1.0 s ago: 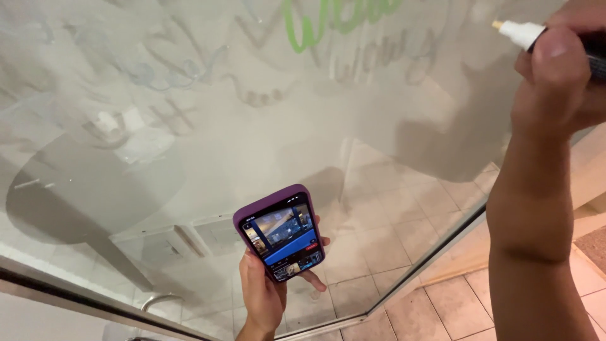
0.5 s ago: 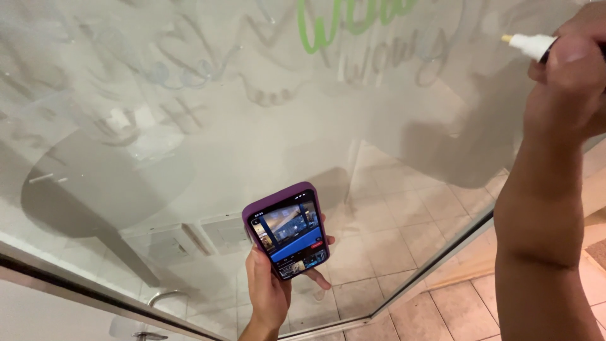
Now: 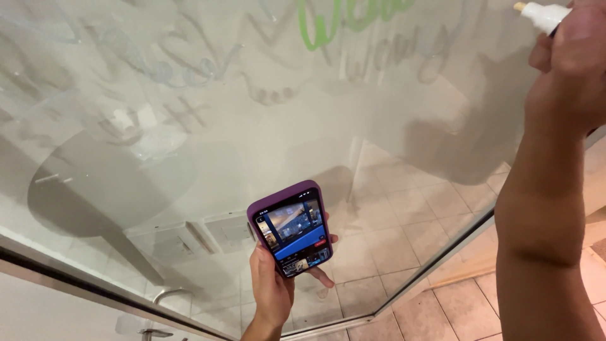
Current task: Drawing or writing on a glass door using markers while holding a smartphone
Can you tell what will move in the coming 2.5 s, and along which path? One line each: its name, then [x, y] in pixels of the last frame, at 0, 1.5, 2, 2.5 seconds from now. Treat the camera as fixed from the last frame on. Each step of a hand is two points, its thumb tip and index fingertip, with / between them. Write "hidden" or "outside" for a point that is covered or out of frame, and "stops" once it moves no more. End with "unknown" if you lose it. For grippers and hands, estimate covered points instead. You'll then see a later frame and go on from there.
white and black marker: [557, 21] [540, 68] [563, 52] [563, 36]
right hand: [586, 20]/[563, 36] [560, 46]/[562, 71] [573, 54]/[580, 45] [575, 67]/[567, 71]

